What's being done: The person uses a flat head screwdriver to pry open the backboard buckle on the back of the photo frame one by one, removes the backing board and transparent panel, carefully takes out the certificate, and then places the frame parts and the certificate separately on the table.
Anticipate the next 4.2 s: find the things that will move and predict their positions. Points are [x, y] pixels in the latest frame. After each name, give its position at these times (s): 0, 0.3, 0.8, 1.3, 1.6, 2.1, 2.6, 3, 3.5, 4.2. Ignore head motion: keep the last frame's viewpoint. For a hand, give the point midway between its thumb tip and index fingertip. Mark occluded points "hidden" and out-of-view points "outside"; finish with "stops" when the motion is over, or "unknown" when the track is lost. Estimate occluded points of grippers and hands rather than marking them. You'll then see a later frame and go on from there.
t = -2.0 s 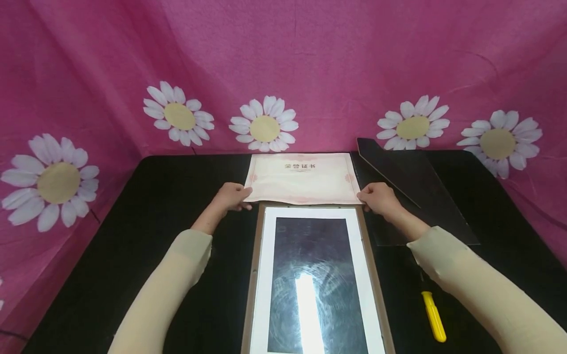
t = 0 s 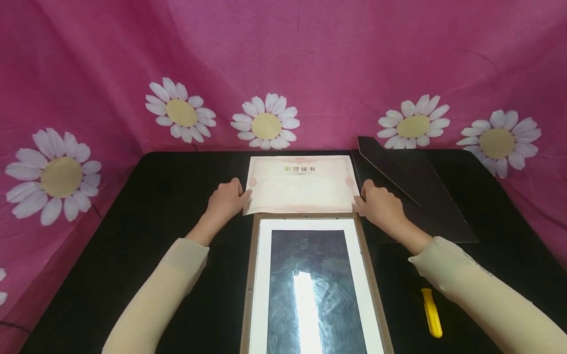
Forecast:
left hand: [251, 194] [262, 205] [273, 225] [274, 223] [272, 223] [268, 215] [268, 221] [268, 218] [254, 236] [243, 296]
right hand: [361, 198] [355, 208] [338, 226] [324, 224] [325, 222] [331, 219] [314, 255] [293, 344] [291, 349] [293, 350]

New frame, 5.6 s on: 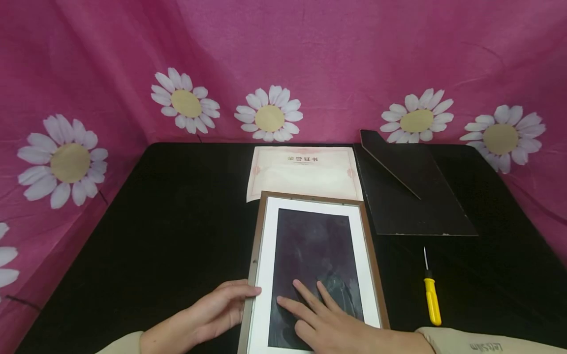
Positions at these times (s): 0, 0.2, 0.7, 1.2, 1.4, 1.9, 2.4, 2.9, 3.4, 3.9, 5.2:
transparent panel with white mat border: [316, 275] [316, 274] [316, 274] [315, 272] [314, 273] [315, 280] [314, 278] [316, 277] [316, 278] [316, 279] [295, 246]
left hand: [272, 282] [272, 278] [269, 283] [258, 292] [262, 292] [270, 291] [271, 289] [270, 284] [269, 284] [265, 290] [240, 269]
right hand: [302, 346] [301, 345] [298, 345] [298, 343] [298, 345] [295, 343] [301, 339] [372, 303] [376, 322] [375, 324] [360, 289]

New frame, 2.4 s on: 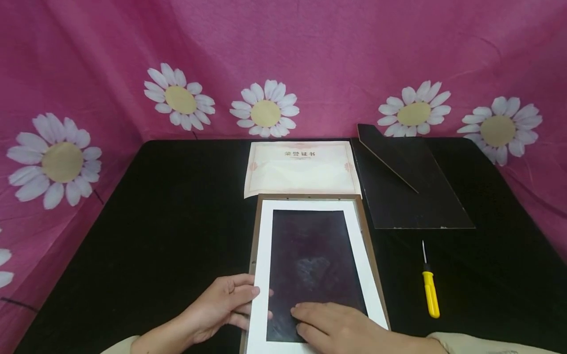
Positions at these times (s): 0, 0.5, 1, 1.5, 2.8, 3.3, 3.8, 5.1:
transparent panel with white mat border: [313, 274] [314, 273] [315, 273] [314, 275] [293, 242] [252, 213] [225, 193] hidden
left hand: [269, 286] [268, 281] [268, 280] [264, 287] [238, 266] [206, 231] [182, 207] unknown
right hand: [300, 335] [370, 297] [375, 317] [373, 318] [358, 284] [309, 249] [274, 223] unknown

